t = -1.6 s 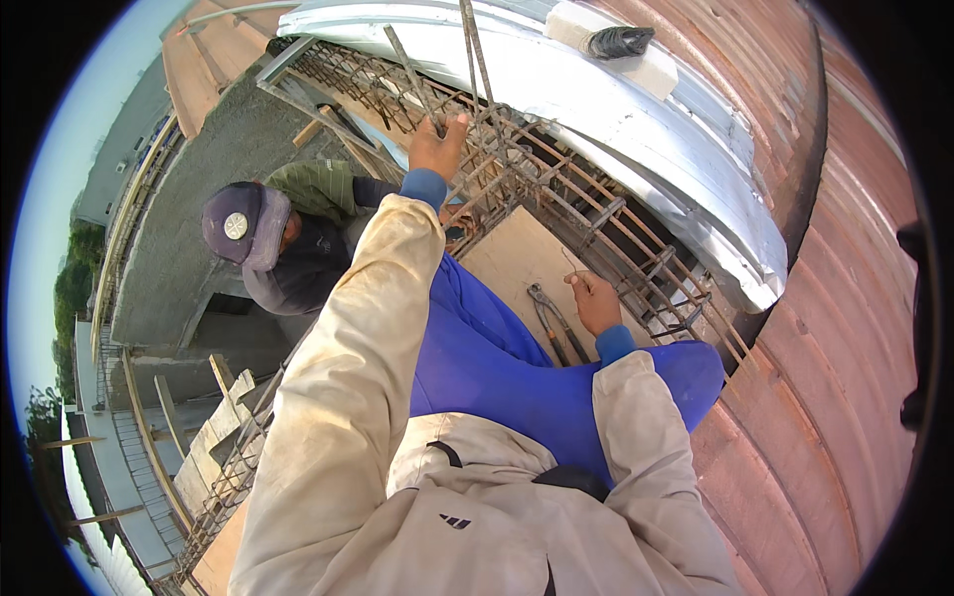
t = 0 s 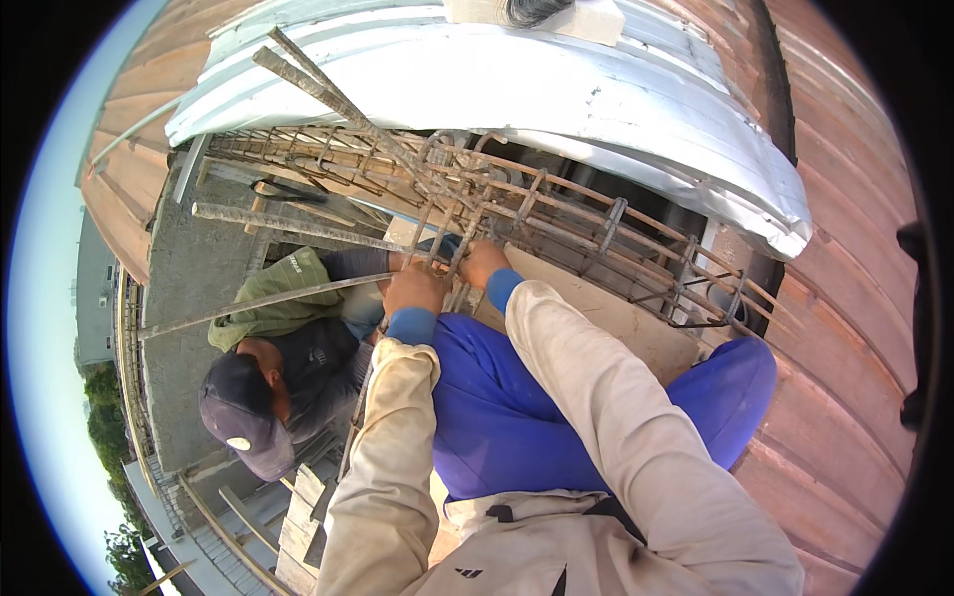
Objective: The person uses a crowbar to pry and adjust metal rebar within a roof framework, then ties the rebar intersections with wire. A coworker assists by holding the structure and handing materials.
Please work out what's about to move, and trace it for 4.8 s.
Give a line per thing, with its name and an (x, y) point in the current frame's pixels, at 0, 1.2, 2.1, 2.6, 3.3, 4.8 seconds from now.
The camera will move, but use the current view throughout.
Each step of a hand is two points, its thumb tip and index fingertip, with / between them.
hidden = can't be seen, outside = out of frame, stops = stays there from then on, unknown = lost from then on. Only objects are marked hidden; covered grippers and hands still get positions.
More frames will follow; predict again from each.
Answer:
left hand: (434, 275)/(429, 273) (489, 208)/(480, 207) (458, 258)/(446, 260) (453, 263)/(444, 258) (451, 257)/(445, 254) (538, 255)/(517, 262)
right hand: (464, 267)/(464, 258) (487, 225)/(496, 215) (474, 264)/(479, 264) (475, 266)/(482, 268) (601, 385)/(613, 351) (621, 277)/(615, 279)

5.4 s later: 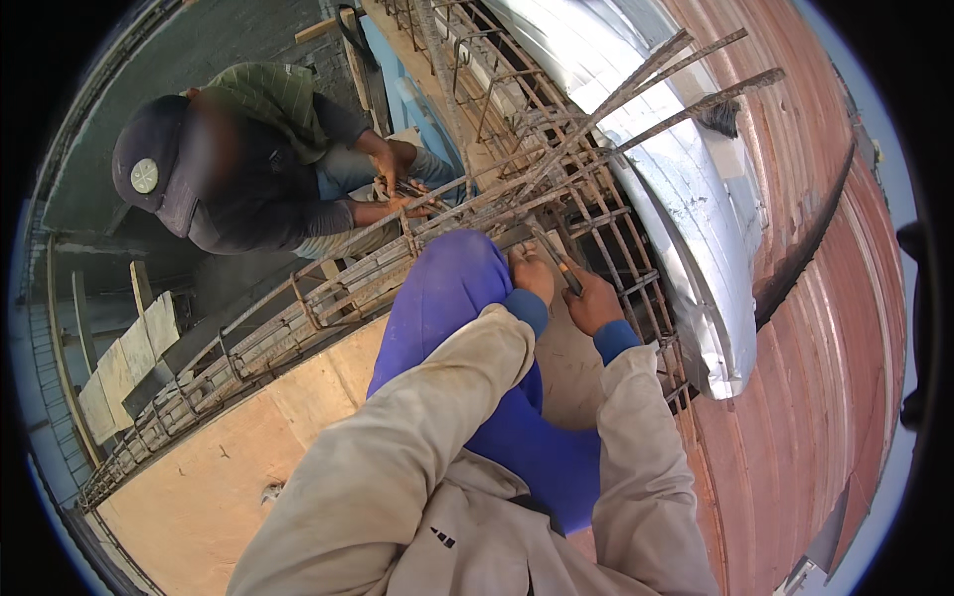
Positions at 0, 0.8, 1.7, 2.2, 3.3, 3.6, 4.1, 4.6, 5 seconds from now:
steel tie-wire pincers: (555, 256) (549, 275) (574, 229) (553, 272) (578, 255) (548, 293) (537, 304) (573, 333) (575, 333)
left hand: (525, 250)/(528, 244) (530, 230)/(528, 241) (553, 209)/(563, 218) (551, 230)/(545, 240) (556, 221)/(563, 232) (542, 236)/(545, 245) (519, 234)/(520, 239) (544, 283)/(542, 278) (538, 296)/(536, 290)
right hand: (567, 294)/(567, 257) (543, 291)/(538, 295) (608, 250)/(607, 235) (557, 300)/(557, 309) (592, 286)/(604, 268) (541, 306)/(534, 309) (528, 302)/(510, 320) (562, 357)/(556, 356) (564, 357)/(572, 337)

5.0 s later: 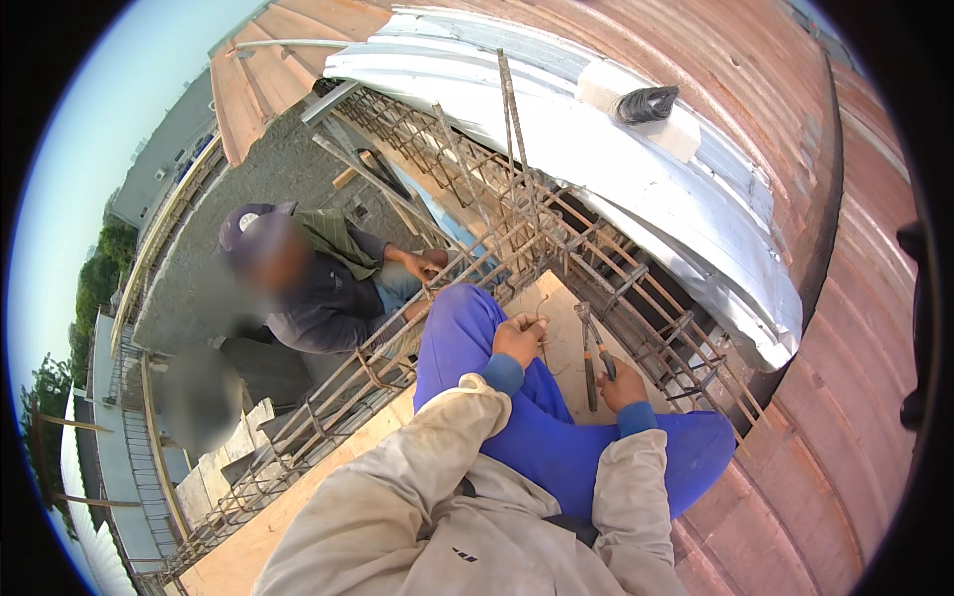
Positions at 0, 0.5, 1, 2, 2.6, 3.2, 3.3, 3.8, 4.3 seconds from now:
steel tie-wire pincers: (593, 349) (563, 374) stops
short piece of tie wire: (538, 316) (560, 343) (588, 330) (569, 341) (554, 344) (580, 344) (576, 346) (559, 345) (559, 342)
long ribbed rebar rod: (380, 185) (380, 185) (385, 182) (393, 178) (403, 192) (415, 208) hidden hidden hidden
left hand: (543, 324)/(544, 321) (558, 333)/(556, 326) (505, 256)/(488, 232) (331, 135)/(377, 120) (453, 71)/(493, 75) (355, 145)/(370, 134) (360, 147)/(371, 132) (512, 150)/(516, 135) (473, 62)/(489, 43)
right hand: (596, 376)/(601, 358) (584, 363)/(577, 359) (600, 360)/(591, 364) (588, 362)/(584, 369) (574, 364)/(574, 371) (587, 374)/(584, 380) (585, 375)/(583, 381) (570, 368)/(569, 371) (572, 368)/(570, 372)

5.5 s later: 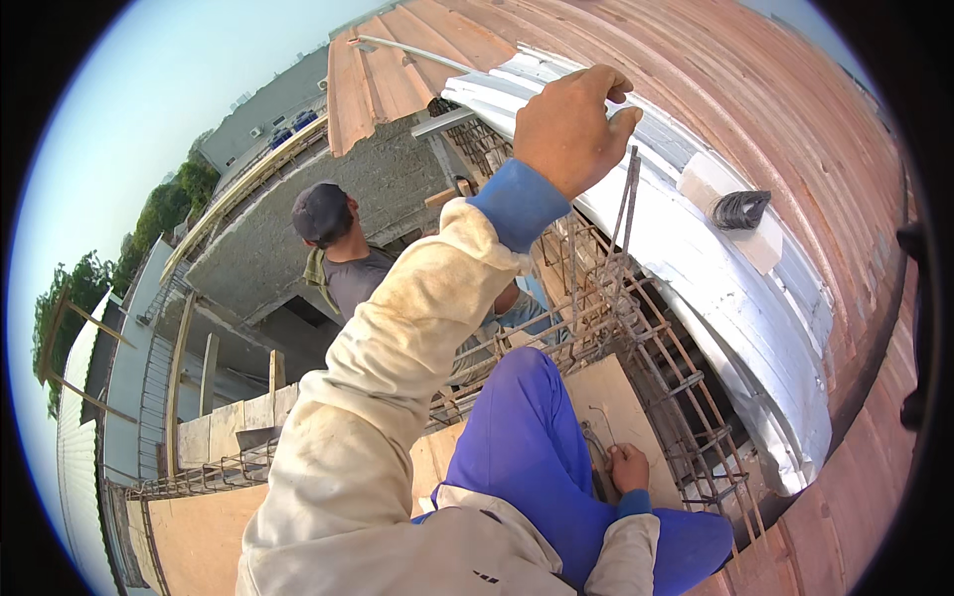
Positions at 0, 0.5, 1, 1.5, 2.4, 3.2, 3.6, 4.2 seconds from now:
short piece of tie wire: (605, 422) (638, 437) (638, 445) (640, 437) (637, 435) (630, 427) (605, 433) (685, 455)
left hand: (631, 135)/(617, 113) (622, 429)/(625, 427) (625, 418)/(627, 424) (633, 412)/(634, 407) (644, 407)/(640, 403) (625, 429)/(621, 434) outside outside
right hand: (614, 447)/(611, 451) (651, 448)/(645, 449) (653, 464)/(643, 464) (646, 458)/(641, 459) (636, 459)/(630, 453) (639, 455)/(641, 449) (624, 451)/(619, 451) (703, 453)/(703, 456)

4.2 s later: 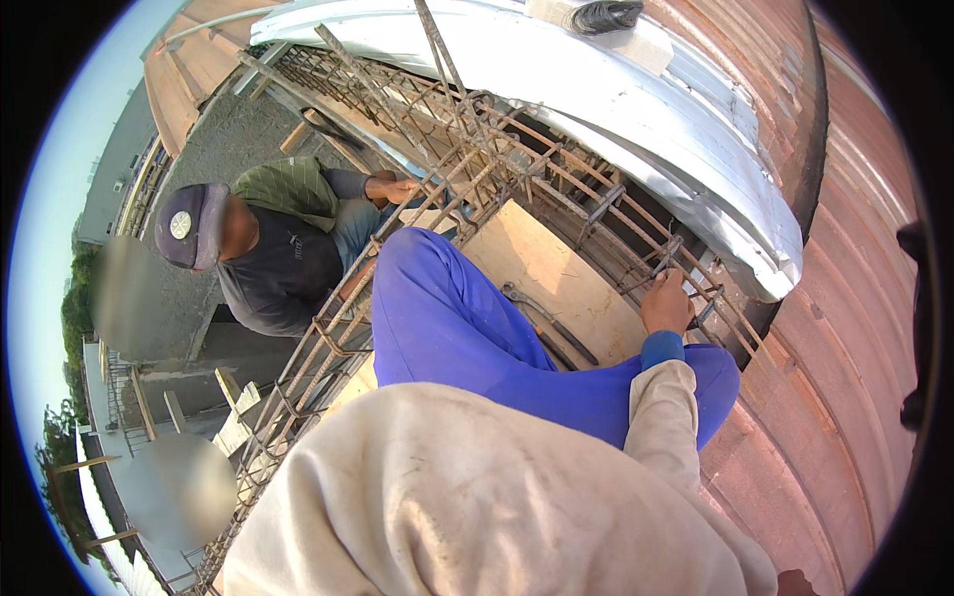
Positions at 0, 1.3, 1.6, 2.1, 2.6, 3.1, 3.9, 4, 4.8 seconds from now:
short piece of tie wire: (641, 283) hidden hidden hidden hidden hidden (656, 297) (656, 298) (637, 288)
long ribbed rebar rod: (291, 97) (291, 97) (291, 97) (291, 97) (291, 97) (322, 141) (355, 110) (355, 109) (356, 91)
left hand: outside (636, 220)/(631, 211) (636, 243)/(640, 219) (472, 234)/(461, 203) (377, 70)/(392, 64) (319, 97)/(305, 98) (292, 31)/(316, 30) (292, 30)/(323, 30) (299, 28)/(350, 10)
right hand: (661, 276)/(663, 279) (747, 344)/(746, 341) (753, 346)/(751, 343) (742, 282)/(734, 282) (681, 296)/(677, 293) (675, 299)/(671, 299) (671, 301)/(669, 301) (670, 299)/(667, 299) (658, 294)/(655, 298)

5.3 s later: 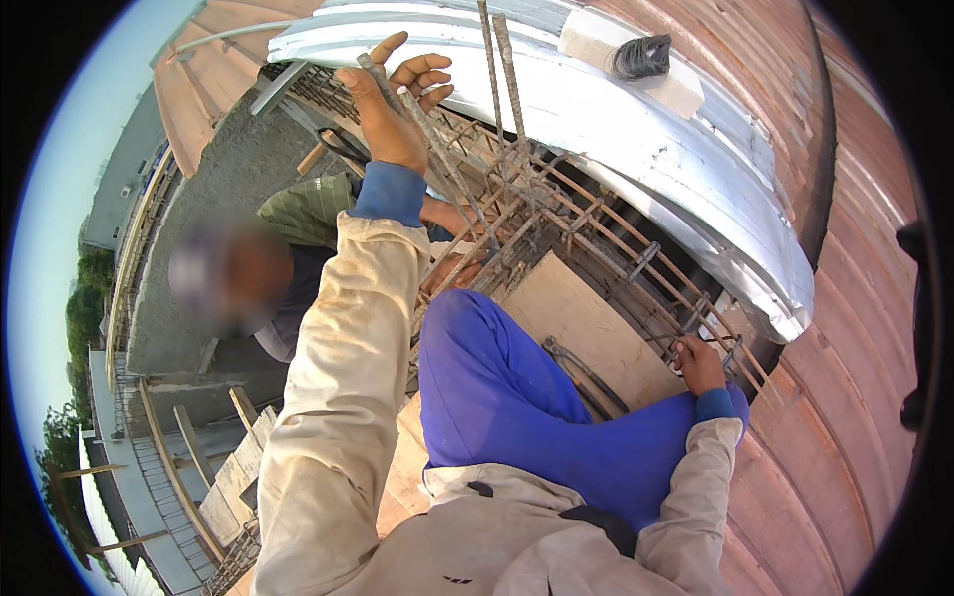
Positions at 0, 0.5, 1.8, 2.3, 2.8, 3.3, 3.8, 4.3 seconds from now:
short piece of tie wire: (662, 338) (662, 338) (663, 340) (662, 341) (660, 345) (657, 345) (623, 354) (567, 271)
long ribbed rebar rod: (410, 156) (413, 144) (389, 151) (391, 161) (394, 165) (379, 166) stops
left hand: (334, 84)/(405, 43) (330, 61)/(418, 44) (285, 83)/(352, 65) (280, 84)/(347, 68) (289, 99)/(349, 81) (592, 330)/(590, 307) (609, 350)/(606, 351) (539, 280)/(529, 272)
right hand: (680, 345)/(678, 347) (678, 346)/(676, 348) (678, 361)/(675, 364) (678, 360)/(676, 365) (677, 356)/(673, 362) (673, 353)/(667, 353) (645, 368)/(639, 367) (596, 293)/(589, 280)

